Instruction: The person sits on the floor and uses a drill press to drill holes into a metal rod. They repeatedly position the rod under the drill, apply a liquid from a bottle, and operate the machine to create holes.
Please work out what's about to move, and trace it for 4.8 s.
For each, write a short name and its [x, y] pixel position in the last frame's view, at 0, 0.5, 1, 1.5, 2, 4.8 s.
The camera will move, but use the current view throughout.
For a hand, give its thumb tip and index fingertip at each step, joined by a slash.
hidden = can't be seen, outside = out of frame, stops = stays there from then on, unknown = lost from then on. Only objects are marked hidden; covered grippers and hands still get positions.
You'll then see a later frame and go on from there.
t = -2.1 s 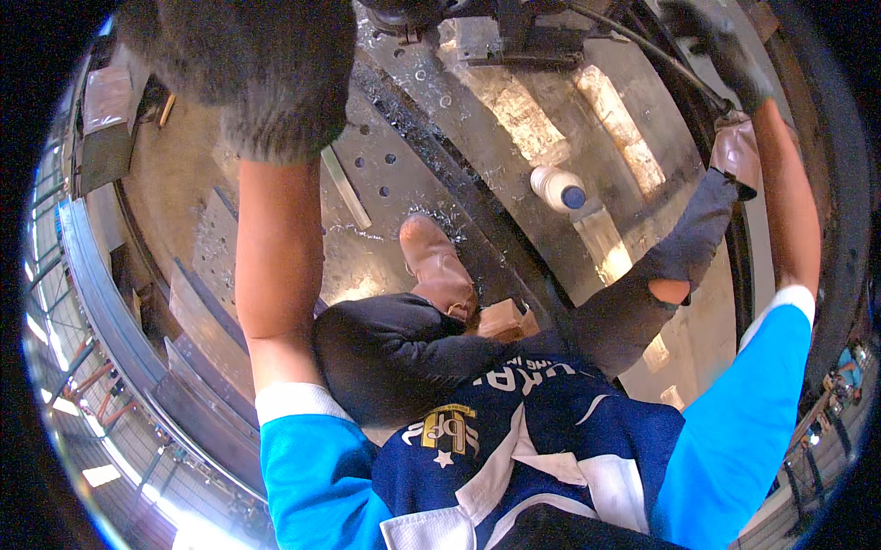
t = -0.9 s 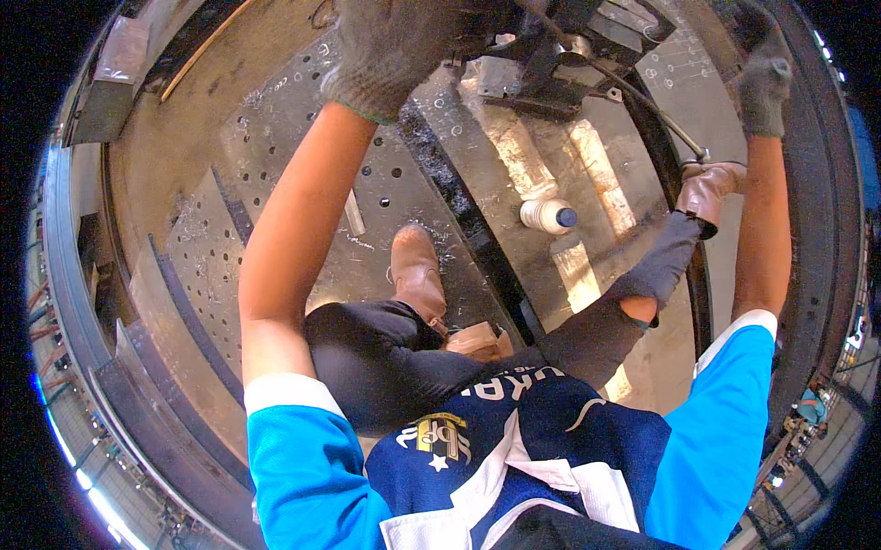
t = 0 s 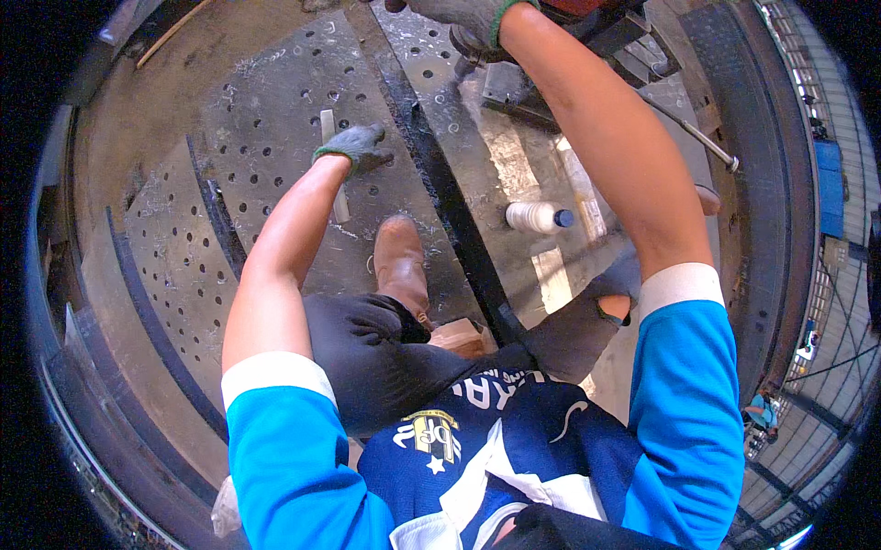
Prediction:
metal feed handle of the drill press: [644, 99] [608, 71] [585, 73] [579, 77] [580, 76] [612, 96]
left hand: [389, 155]/[378, 137] [404, 157]/[396, 138] [364, 151]/[347, 136] [396, 144]/[383, 123] [694, 179]/[713, 151] unknown
right hand: outside outside [716, 154]/[722, 153] [664, 163]/[667, 168] [716, 162]/[726, 164] [661, 159]/[661, 146]

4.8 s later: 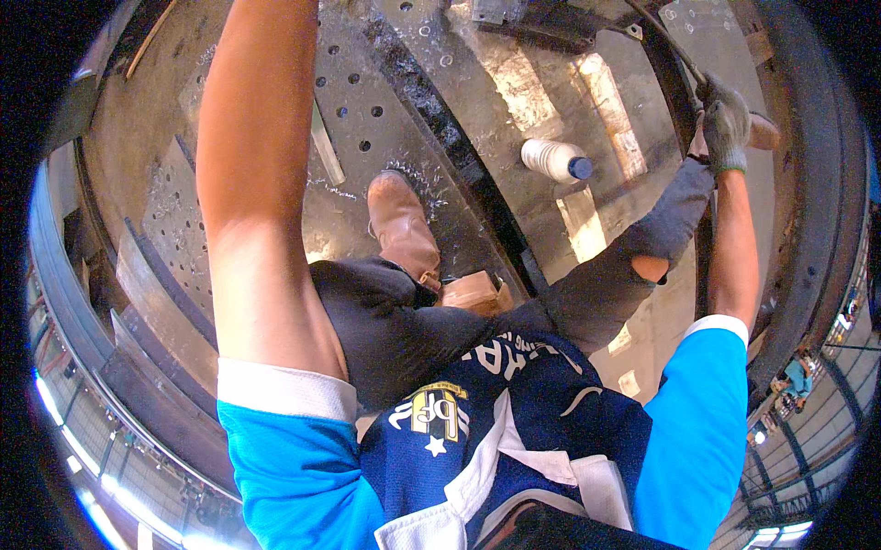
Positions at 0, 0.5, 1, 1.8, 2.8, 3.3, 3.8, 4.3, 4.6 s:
white plastic bottle with blue cap: [555, 161] [555, 161] [555, 161] [555, 161] [555, 161] [540, 130] [541, 84] [545, 80] [545, 73]
metal feed handle of the drill press: [641, 11] [642, 11] [625, 11] outside [641, 4] [708, 33] [750, 67] [747, 65] [759, 83]
right hand: [707, 89]/[706, 74] [698, 89]/[701, 71] [702, 80]/[696, 66] outside unknown

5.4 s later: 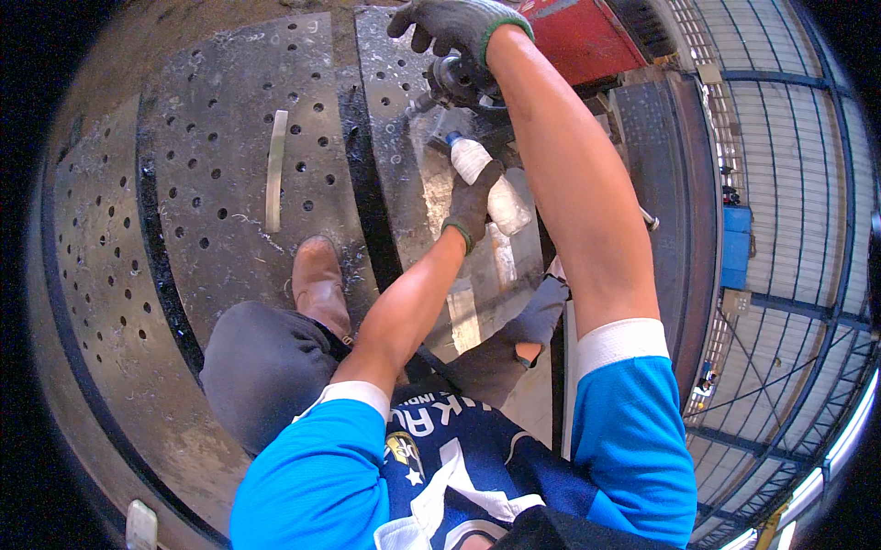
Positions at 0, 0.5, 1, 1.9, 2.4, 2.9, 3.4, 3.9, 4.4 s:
metal feed handle of the drill press: [643, 213] [636, 205] [632, 199] [631, 199] [630, 197] [629, 196] stops
right hand: [425, 35]/[402, 26] [420, 25]/[402, 21] [419, 20]/[402, 19] [446, 63]/[402, 17] [450, 64]/[405, 18] [445, 53]/[399, 15] [440, 63]/[400, 15] [438, 74]/[399, 15] [433, 86]/[398, 18]

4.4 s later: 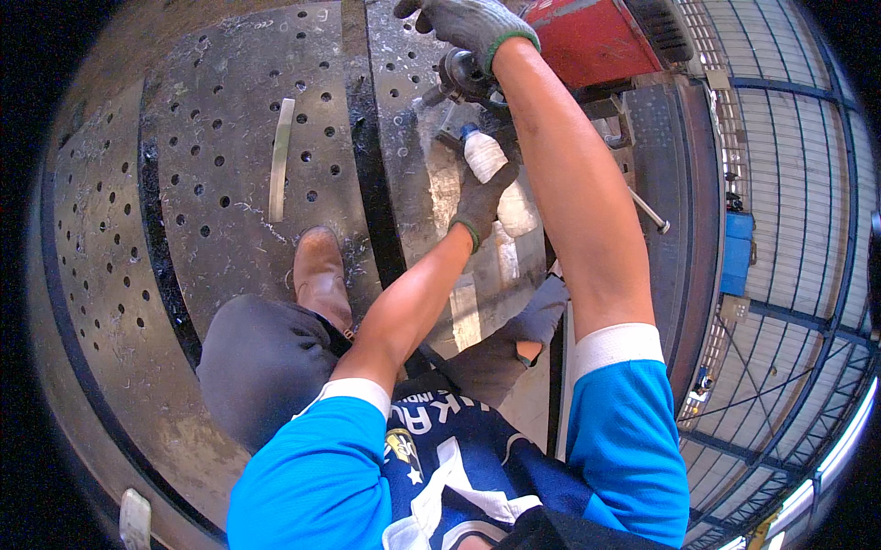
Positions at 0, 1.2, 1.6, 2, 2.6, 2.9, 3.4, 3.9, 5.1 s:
left hand: [513, 168]/[494, 158] [495, 165]/[492, 165] [495, 162]/[492, 163] [500, 165]/[491, 162] [495, 164]/[489, 167] [497, 162]/[490, 166] [505, 167]/[484, 159] [493, 167]/[485, 169] [525, 193]/[487, 162]
right hand: [445, 79]/[411, 8] [446, 63]/[408, 12] [445, 65]/[405, 8] [447, 57]/[407, 9] [448, 56]/[408, 12] [443, 60]/[405, 11] [440, 69]/[405, 12] [439, 59]/[404, 12] [447, 35]/[430, 25]

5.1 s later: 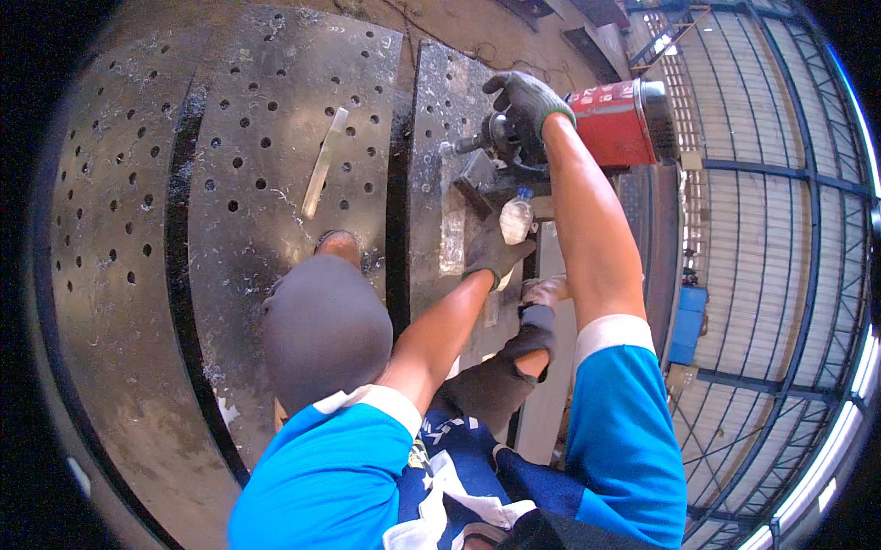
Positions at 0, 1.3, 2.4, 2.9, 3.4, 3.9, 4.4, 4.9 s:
white plastic bottle with blue cap: [513, 231] [497, 224] [461, 251] [456, 262] [453, 258] [456, 255] [456, 243] [457, 245]
metal feed handle of the drill press: hidden [560, 194] [531, 165] stops
left hand: [530, 243]/[500, 213] [514, 221]/[501, 202] [517, 88]/[497, 67] [520, 90]/[497, 74] [519, 92]/[498, 75] [511, 88]/[490, 71] [511, 88]/[488, 70] [517, 93]/[495, 78]
right hand: [503, 99]/[489, 86] [506, 243]/[490, 229] [471, 250]/[454, 248] [469, 254]/[452, 252] [469, 252]/[453, 250] [473, 250]/[456, 248] stops

